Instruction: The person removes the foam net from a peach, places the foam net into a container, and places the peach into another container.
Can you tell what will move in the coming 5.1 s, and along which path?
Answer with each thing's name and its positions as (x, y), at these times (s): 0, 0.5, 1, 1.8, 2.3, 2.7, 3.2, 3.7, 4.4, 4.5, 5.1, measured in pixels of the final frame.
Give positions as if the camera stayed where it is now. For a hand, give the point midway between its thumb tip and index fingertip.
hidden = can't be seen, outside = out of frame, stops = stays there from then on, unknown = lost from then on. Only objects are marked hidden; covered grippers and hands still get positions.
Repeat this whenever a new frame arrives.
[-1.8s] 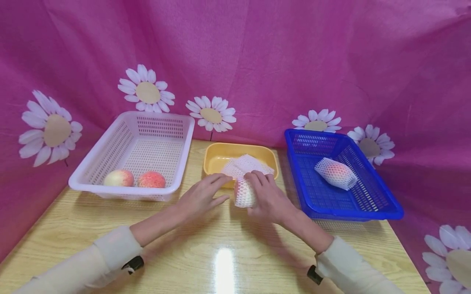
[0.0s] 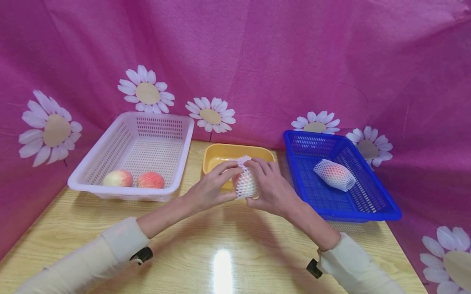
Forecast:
yellow-pink peach: (244, 183) (239, 184) (234, 183) (223, 178) (219, 177) (213, 178) (206, 177) (200, 174) (191, 169) (189, 167) (182, 161)
white foam net: (247, 184) (244, 185) (241, 183) (237, 175) (238, 171) (236, 168) (232, 162) (234, 162) (229, 168) stops
left hand: (244, 180) (242, 184) (238, 183) (228, 180) (224, 180) (217, 181) (210, 179) (205, 177) (196, 169) (195, 169) (188, 163)
right hand: (249, 180) (245, 181) (243, 181) (242, 172) (244, 166) (244, 160) (244, 153) (245, 153) (239, 169) (239, 171) (236, 171)

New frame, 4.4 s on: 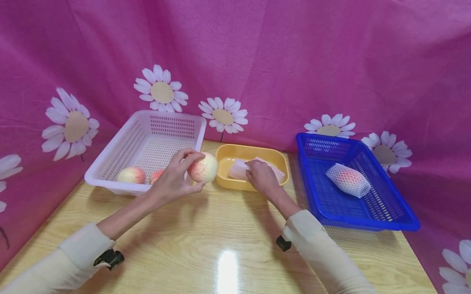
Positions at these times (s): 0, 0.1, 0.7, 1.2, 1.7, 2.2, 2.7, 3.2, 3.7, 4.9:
yellow-pink peach: (203, 168) (201, 167) (195, 161) (188, 157) (184, 154) (180, 152) (178, 152) stops
left hand: (208, 169) (207, 169) (200, 162) (194, 158) (190, 155) (186, 154) (184, 154) stops
right hand: (250, 170) (250, 172) (247, 172) (246, 172) (249, 175) (244, 169) (237, 165) (213, 165) (198, 172) (187, 175)

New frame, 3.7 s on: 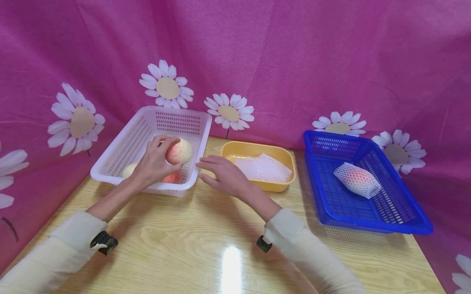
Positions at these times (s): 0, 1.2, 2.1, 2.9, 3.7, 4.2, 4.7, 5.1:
yellow-pink peach: (179, 152) (180, 151) (182, 153) (185, 159) stops
left hand: (185, 152) (185, 151) (189, 153) (193, 157) (193, 158) (192, 158) (188, 152) (188, 143)
right hand: (202, 169) (192, 173) stops

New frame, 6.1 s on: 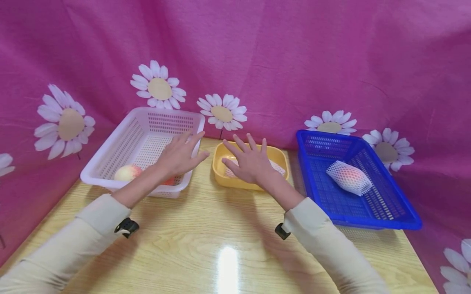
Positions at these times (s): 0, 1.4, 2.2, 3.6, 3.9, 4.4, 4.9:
left hand: (210, 142) (236, 152) (249, 159) (281, 175) (285, 178) (293, 182) (305, 189)
right hand: (227, 151) (260, 154) unknown

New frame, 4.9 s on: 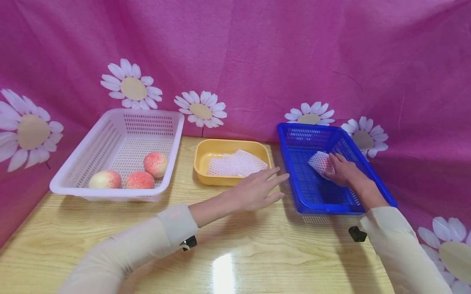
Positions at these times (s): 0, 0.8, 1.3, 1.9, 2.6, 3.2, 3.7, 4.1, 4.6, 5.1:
red peach wrapped in foam net: (325, 166) (327, 167) (328, 168) (327, 168) (328, 169) (327, 171) (327, 169) (327, 165) (323, 158) (317, 152)
left hand: (286, 182) (305, 189) (309, 192) (308, 196) stops
right hand: (326, 163) (329, 167) (331, 165) (330, 169) (329, 173) (329, 173) (329, 173) (330, 168) (325, 162) (319, 156)

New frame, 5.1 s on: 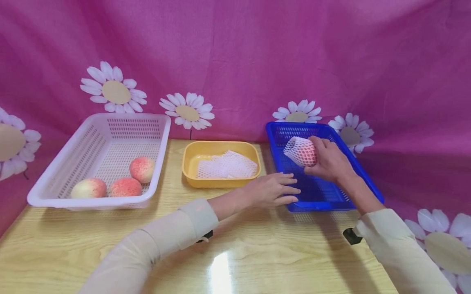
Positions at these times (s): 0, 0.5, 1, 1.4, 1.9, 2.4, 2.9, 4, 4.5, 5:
red peach wrapped in foam net: (303, 152) (296, 150) (288, 150) (281, 150) (273, 153) (264, 156) (255, 162) (243, 179) (237, 186) (233, 191)
left hand: (297, 195) (293, 194) (285, 185) (274, 176) (260, 169) (251, 168) (243, 171) (231, 184) (227, 188) (224, 192)
right hand: (307, 154) (301, 152) (293, 151) (286, 152) (276, 154) (267, 158) (258, 163) (249, 178) (244, 183) (239, 189)

